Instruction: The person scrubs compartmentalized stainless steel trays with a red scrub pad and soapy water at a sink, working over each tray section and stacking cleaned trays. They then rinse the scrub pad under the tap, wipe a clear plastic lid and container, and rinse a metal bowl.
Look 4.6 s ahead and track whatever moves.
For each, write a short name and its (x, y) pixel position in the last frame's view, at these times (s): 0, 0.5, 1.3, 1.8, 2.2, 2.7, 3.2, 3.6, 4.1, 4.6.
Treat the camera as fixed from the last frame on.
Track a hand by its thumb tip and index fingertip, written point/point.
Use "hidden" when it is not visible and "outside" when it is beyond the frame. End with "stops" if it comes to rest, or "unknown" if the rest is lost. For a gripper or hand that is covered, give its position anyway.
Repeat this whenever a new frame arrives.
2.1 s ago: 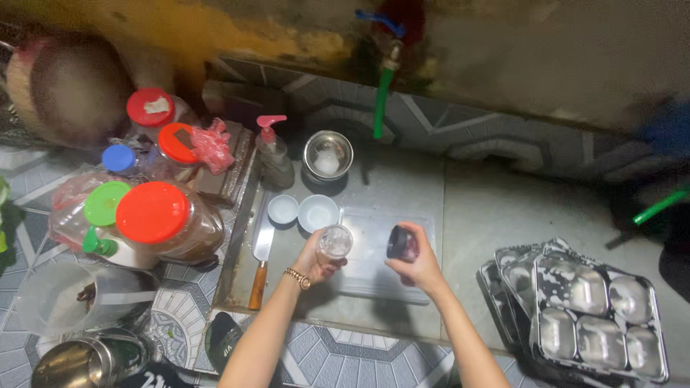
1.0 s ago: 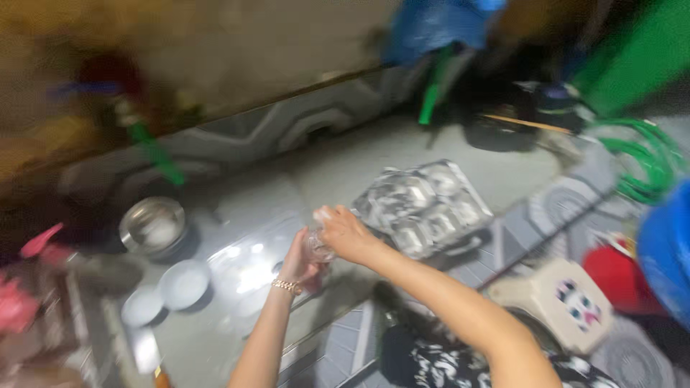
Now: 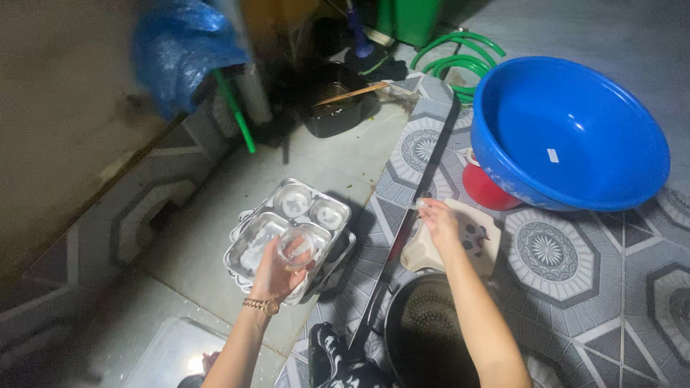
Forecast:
small clear jar with label: (296, 249) (302, 259) (156, 379) (88, 304) (236, 256) (247, 134) (247, 134) (307, 173) (296, 176) (193, 273)
left hand: (275, 236)/(303, 239) (282, 248)/(305, 244) outside/(153, 362) (112, 354)/(121, 342) (169, 375)/(174, 368) (209, 370)/(210, 360) (209, 334)/(212, 327) (226, 334)/(230, 329) (225, 354)/(228, 348) outside
right hand: (426, 203)/(423, 191) (415, 204)/(412, 197) (183, 355)/(152, 356) outside/(123, 379) (198, 291)/(199, 284) (240, 251)/(240, 233) (265, 214)/(260, 214) (326, 181)/(317, 166) (303, 182)/(308, 183) (215, 271)/(221, 267)

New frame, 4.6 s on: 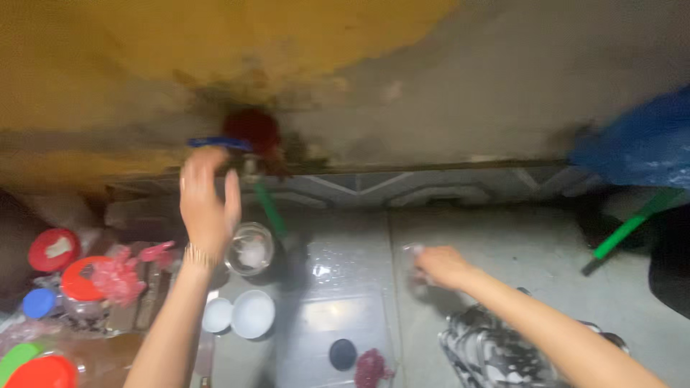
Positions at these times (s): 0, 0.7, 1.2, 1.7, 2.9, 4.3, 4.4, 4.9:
small clear jar with label: (416, 266) (301, 254) (301, 264) (325, 258) (315, 275) (270, 359) (261, 367) (262, 373)
red scrub pad: (372, 369) (372, 369) (372, 369) (372, 369) (372, 369) (373, 354) (373, 353) (277, 314)
blue tap handle: (220, 142) (260, 143) (251, 145) (255, 132) (234, 148) hidden hidden (223, 142)
left hand: (232, 176)/(221, 158) (260, 153)/(264, 142) (257, 150)/(260, 137) (252, 131)/(252, 118) (245, 147)/(246, 135) (259, 337)/(279, 331) (253, 342)/(273, 337) (255, 353)/(278, 349)
right hand: (418, 270)/(424, 272) (306, 250)/(310, 246) (311, 260)/(310, 257) (339, 230)/(329, 232) (319, 266)/(320, 266) (357, 337)/(360, 324) (373, 348)/(376, 331) (301, 314)/(290, 300)

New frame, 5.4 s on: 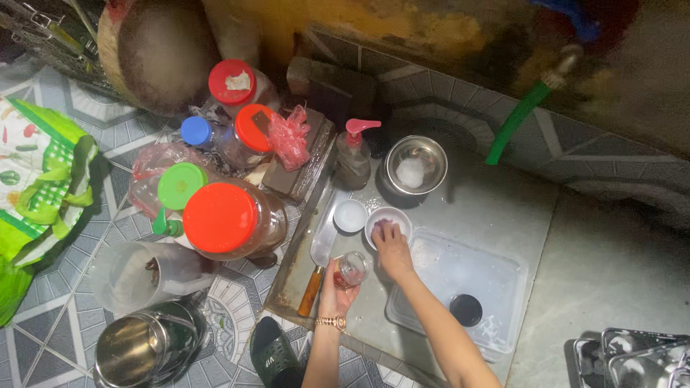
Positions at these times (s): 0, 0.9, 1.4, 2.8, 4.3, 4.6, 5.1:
small clear jar with label: (350, 271) (402, 261) (404, 261) (418, 281) (403, 285) (415, 270) (393, 255)
red scrub pad: (384, 228) (398, 260) (410, 288) (428, 294) (414, 288) (440, 266) (411, 273)
left hand: (331, 258)/(349, 260) (399, 245)/(403, 236) (397, 240)/(413, 229) (414, 249)/(427, 276) (402, 262)/(412, 269) (404, 252)/(412, 249) (377, 235)/(394, 236)
right hand: (379, 248)/(373, 226) (414, 299)/(396, 272) (414, 303)/(408, 289) (428, 271)/(424, 267) (408, 285)/(407, 275) (420, 269)/(417, 262) (425, 287)/(422, 267)

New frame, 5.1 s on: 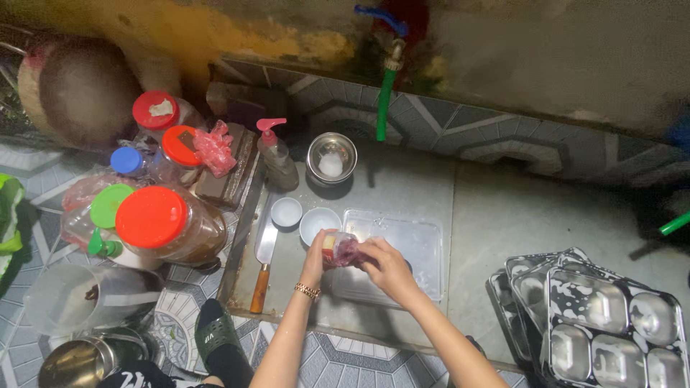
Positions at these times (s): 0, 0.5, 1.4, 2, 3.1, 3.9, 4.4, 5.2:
small clear jar with label: (339, 249) (348, 258) (335, 236) (348, 242) (330, 244) (321, 226) stops
small black jar lid: (405, 267) (405, 267) (405, 267) (405, 267) (405, 267) (386, 275) (354, 269) (336, 250)
red scrub pad: (349, 253) (356, 254) (370, 255) (350, 267) (363, 253) (394, 275) (354, 275) (343, 271)
left hand: (319, 232)/(337, 231) (340, 239)/(346, 239) (342, 239)/(328, 210) (358, 249)/(343, 224) (311, 230)/(335, 227) (378, 277)/(372, 266) (341, 250)/(360, 249) (321, 240)/(340, 227)
right hand: (365, 264)/(359, 247) (367, 281)/(354, 269) (377, 241)/(368, 234) (355, 231)/(356, 218) (369, 237)/(363, 238) (383, 278)/(392, 256) (356, 280)/(357, 262) (348, 258)/(345, 255)

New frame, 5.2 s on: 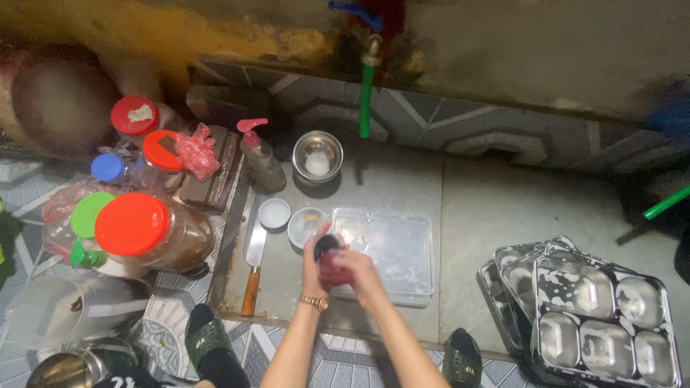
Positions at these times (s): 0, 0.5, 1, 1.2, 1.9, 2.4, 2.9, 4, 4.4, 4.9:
small black jar lid: (326, 248) (346, 241) (320, 227) (310, 222) (279, 205) (299, 197) stops
red scrub pad: (335, 269) (353, 259) (330, 257) (311, 242) (368, 245) (327, 236) (276, 253) (358, 260) stops
green and steel food pot: (88, 368) (88, 368) (88, 368) (88, 368) (88, 368) (88, 368) (101, 367) (301, 257) (381, 184) (371, 179)
left hand: (311, 239)/(331, 225) (348, 244)/(353, 241) (319, 243)/(328, 239) (308, 238)/(324, 230) (282, 212)/(277, 211) (275, 239)/(277, 230) (109, 351)/(144, 336) (320, 263)/(324, 252) (368, 195)/(351, 175) (353, 199)/(347, 202)
right hand: (340, 256)/(336, 253) (359, 232)/(363, 233) (336, 219)/(335, 219) (315, 251)/(316, 237) (396, 228)/(377, 227) (340, 223)/(337, 218) (299, 219)/(293, 218) (401, 222)/(399, 217) (396, 223)/(382, 206) (377, 217)/(374, 204)

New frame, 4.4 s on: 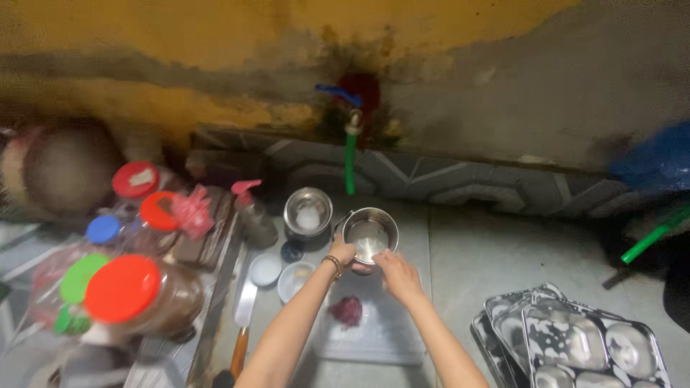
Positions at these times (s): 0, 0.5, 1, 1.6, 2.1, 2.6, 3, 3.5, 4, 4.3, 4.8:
green and steel food pot: (370, 237) (361, 232) (355, 231) (361, 225) (360, 238) (370, 237) (375, 225) (369, 230) (357, 245) (379, 237) (389, 239)
blue tap handle: (339, 94) (339, 94) (339, 101) (334, 123) (334, 123) (334, 123) (334, 123) (334, 123) (333, 122) (327, 111) (326, 106)
short green tap hose: (350, 164) (350, 164) (350, 164) (347, 180) (348, 178) (351, 179) (350, 178) (348, 172) stops
left hand: (359, 247)/(343, 228) (345, 251)/(340, 254) (327, 129)/(321, 104) (347, 210)/(342, 201) (359, 207)/(360, 210) (357, 210)/(355, 209) (353, 209)/(356, 210) (346, 182)/(338, 169) (312, 124)/(319, 120) (302, 94)/(304, 95) (314, 245)/(317, 242)
right hand: (387, 275)/(373, 258) (369, 269)/(366, 256) (374, 262)/(365, 247) (332, 255)/(340, 248) (341, 269)/(345, 253) (358, 257)/(359, 255) (354, 251)/(354, 252) (358, 261)/(356, 253) (367, 241)/(364, 236) (412, 226)/(405, 225) (383, 248)/(385, 240)

